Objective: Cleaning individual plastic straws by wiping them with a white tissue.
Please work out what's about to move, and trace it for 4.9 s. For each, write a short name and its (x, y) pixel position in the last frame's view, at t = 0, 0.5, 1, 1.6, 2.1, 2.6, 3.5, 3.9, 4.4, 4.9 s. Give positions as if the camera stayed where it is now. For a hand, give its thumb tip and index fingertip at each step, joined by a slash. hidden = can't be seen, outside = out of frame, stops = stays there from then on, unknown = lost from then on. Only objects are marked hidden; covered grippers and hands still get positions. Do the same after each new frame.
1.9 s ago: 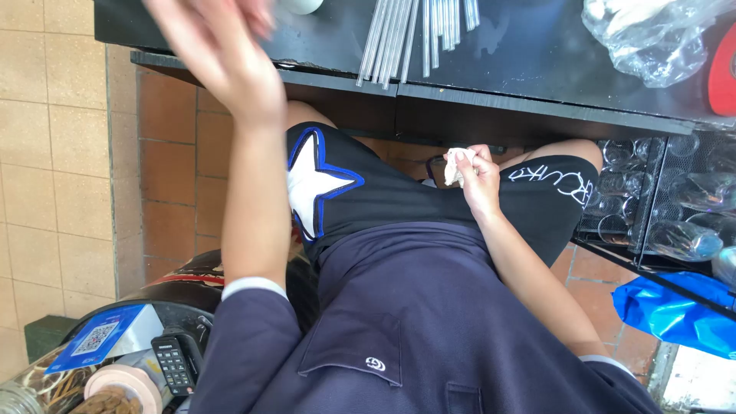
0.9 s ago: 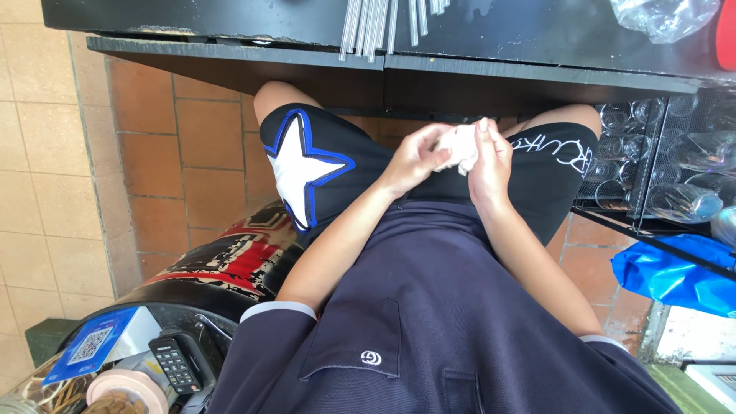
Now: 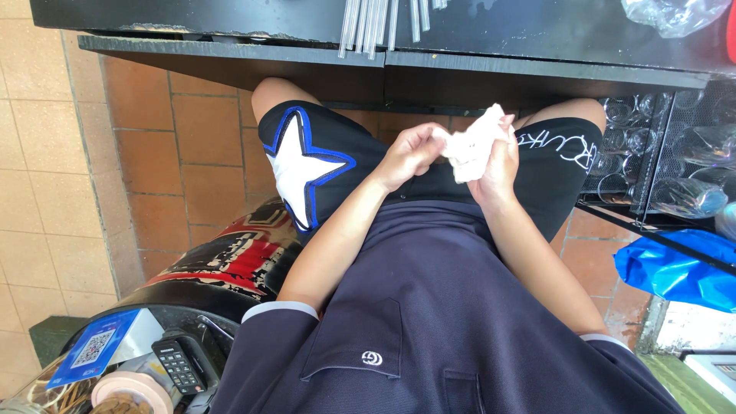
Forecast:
white tissue: (475, 144) (480, 134) (428, 138) (427, 167) (425, 167) (432, 161) (425, 146) (421, 146) (440, 161) (483, 129)
clear plastic straw: (410, 180) (411, 177) hidden hidden (419, 138) (441, 167) (423, 133) (418, 128) (398, 109) (454, 125)
left hand: (438, 138)/(450, 140) (426, 118)/(435, 131) (397, 113)/(424, 113) (430, 126)/(446, 113) (411, 110)/(403, 133) (432, 124)/(428, 135) (417, 110)/(412, 125) (407, 105)/(405, 120) (355, 84)/(365, 100) (410, 112)/(427, 117)
right hand: (512, 121)/(485, 115) (538, 115)/(505, 98) (432, 160)/(433, 156) (435, 142)/(414, 154) (422, 147)/(425, 162) (431, 133)/(419, 156) (421, 141)/(428, 148) (419, 136)/(425, 147) (442, 151)/(436, 158) (511, 123)/(498, 94)

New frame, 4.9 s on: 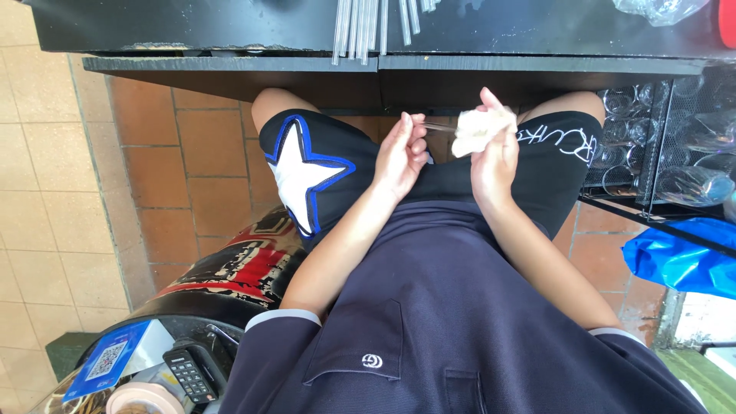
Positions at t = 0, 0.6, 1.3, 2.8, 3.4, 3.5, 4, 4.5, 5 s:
white tissue: (477, 130) (500, 126) (527, 96) (465, 129) (532, 97) (534, 97) (457, 128) (536, 90) (458, 121)
clear plastic straw: (449, 128) (507, 120) (500, 119) (489, 109) (492, 124) (489, 125) (480, 106) (494, 123) (482, 102)
left hand: (404, 117)/(421, 120) (463, 157)/(462, 153) (453, 158)/(459, 158) (448, 151)/(449, 149) (450, 151)/(454, 146) (446, 147)/(455, 151) (446, 149)/(450, 148) (455, 154)/(456, 151) (444, 143)/(447, 141)
right hand: (504, 122)/(490, 95) (517, 118)/(492, 104) (544, 88)/(541, 75) (475, 119)/(459, 124) (549, 87)/(526, 88) (555, 87)/(531, 88) (462, 124)/(447, 130) (552, 81)/(533, 85) (460, 119)/(449, 123)

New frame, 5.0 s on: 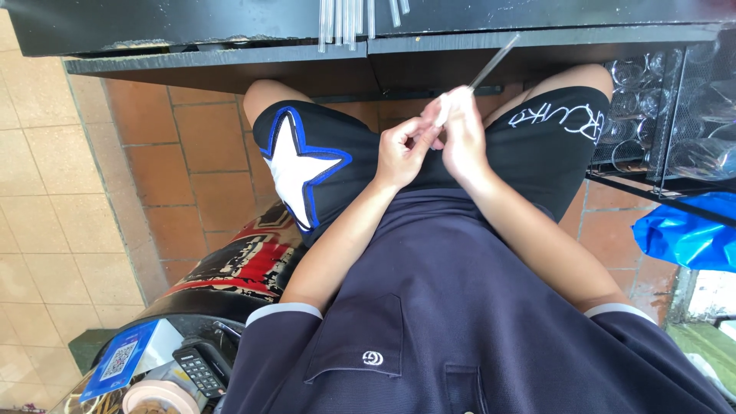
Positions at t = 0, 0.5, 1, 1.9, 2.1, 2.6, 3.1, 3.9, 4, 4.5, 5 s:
white tissue: (451, 105) (485, 98) (507, 84) (498, 80) (523, 68) (500, 81) (456, 110) (421, 132) (418, 133) (412, 132) (402, 137)
clear plastic straw: (475, 83) (494, 87) (484, 104) (485, 91) (480, 99) (474, 100) (460, 104) (411, 116) (411, 122) (402, 124) (389, 125)
left hand: (437, 129)/(441, 126) (452, 133)/(452, 135) (449, 136)/(450, 138) (445, 130)/(443, 134) (445, 135)/(443, 139) (438, 133)/(436, 138) (421, 124)/(424, 124) (403, 112)/(402, 93) (400, 113)/(402, 96) (388, 106)/(386, 97) (368, 105)/(364, 98)
right hand: (453, 103)/(442, 107) (511, 72)/(488, 84) (548, 35)/(529, 39) (518, 63)/(474, 57) (546, 49)/(502, 36) (512, 65)/(470, 63) (456, 105)/(424, 88) (420, 123)/(410, 112) (416, 126)/(411, 133) (411, 134)/(398, 127) (402, 142)/(404, 142)

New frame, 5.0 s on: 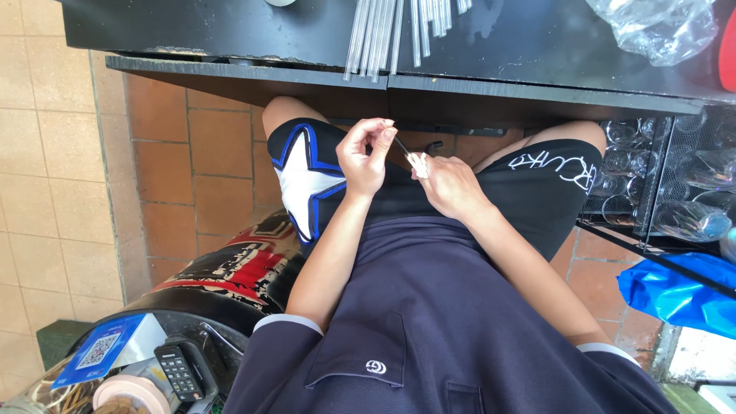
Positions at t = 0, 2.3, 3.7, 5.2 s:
white tissue: (417, 164) (445, 158) (457, 154) (494, 145)
clear plastic straw: hidden hidden (480, 141) (486, 161)
left hand: (391, 131)/(388, 125) outside (440, 157)/(441, 155) (451, 180)/(457, 175)
right hand: (418, 169)/(418, 169) (440, 164)/(430, 152) (460, 156)/(466, 162) (535, 141)/(486, 147)

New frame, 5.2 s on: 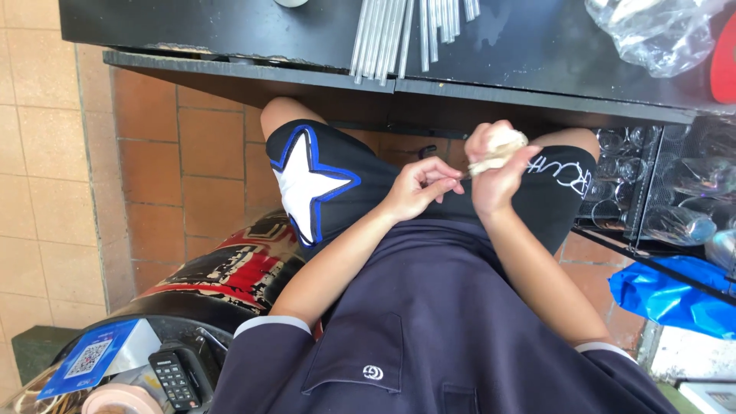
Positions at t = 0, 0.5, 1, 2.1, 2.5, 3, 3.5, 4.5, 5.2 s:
white tissue: (499, 148) (465, 145) (523, 144) (500, 139) (462, 126) (456, 148) (468, 140) (499, 123) (495, 133)
clear plastic straw: (489, 164) (473, 140) (487, 161) (483, 152) (457, 123) (465, 136) stops
left hand: (452, 182)/(458, 177) (443, 168)/(444, 165) (450, 179)/(453, 173) (447, 171)/(454, 167) (432, 155)/(441, 150) (437, 163)/(449, 167) (438, 161)/(446, 162) (437, 156)/(443, 147) (433, 153)/(441, 146)
right hand: (540, 146)/(490, 150) (452, 154)/(433, 147) (531, 140)/(511, 132) (506, 139)/(499, 109) (463, 135)/(462, 116) (492, 122)/(467, 125) (455, 134)/(455, 122) (506, 111)/(481, 93) (494, 122)/(483, 94)

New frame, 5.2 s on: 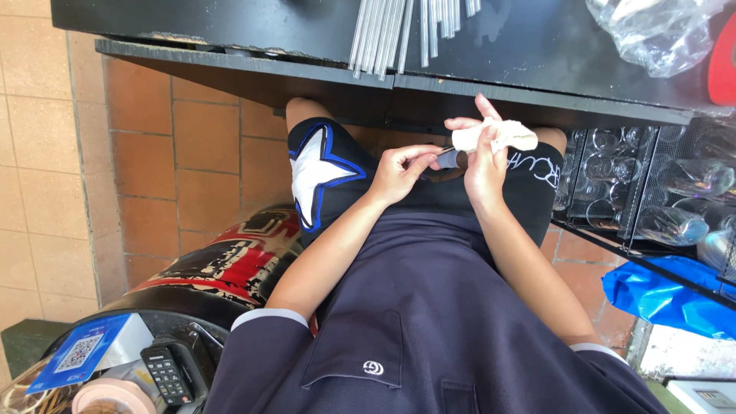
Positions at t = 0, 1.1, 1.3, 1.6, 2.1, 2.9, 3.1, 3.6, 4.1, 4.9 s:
white tissue: (495, 137) (484, 136) (486, 136) (503, 138) (550, 136) (452, 149) (443, 149) (487, 137) (492, 126) (502, 127)
clear plastic straw: (466, 143) (465, 148) (466, 147) (471, 152) (471, 144) (463, 125) (467, 134) (482, 142) (485, 135) (481, 141)
left hand: (432, 155)/(441, 148) (436, 162)/(446, 153) (434, 161)/(444, 151) (438, 163)/(449, 154) (440, 165)/(449, 161) (439, 163)/(446, 155) (440, 165)/(447, 157) (446, 165)/(451, 165) (442, 162)/(446, 171) (446, 167)/(439, 179)
right hand: (495, 127)/(483, 97) (470, 126)/(475, 91) (464, 134)/(455, 104) (489, 124)/(542, 101) (577, 113)/(556, 110) (464, 147)/(471, 125) (447, 145)/(436, 135) (506, 125)/(485, 133) (512, 125)/(486, 128) (539, 109)/(508, 115)

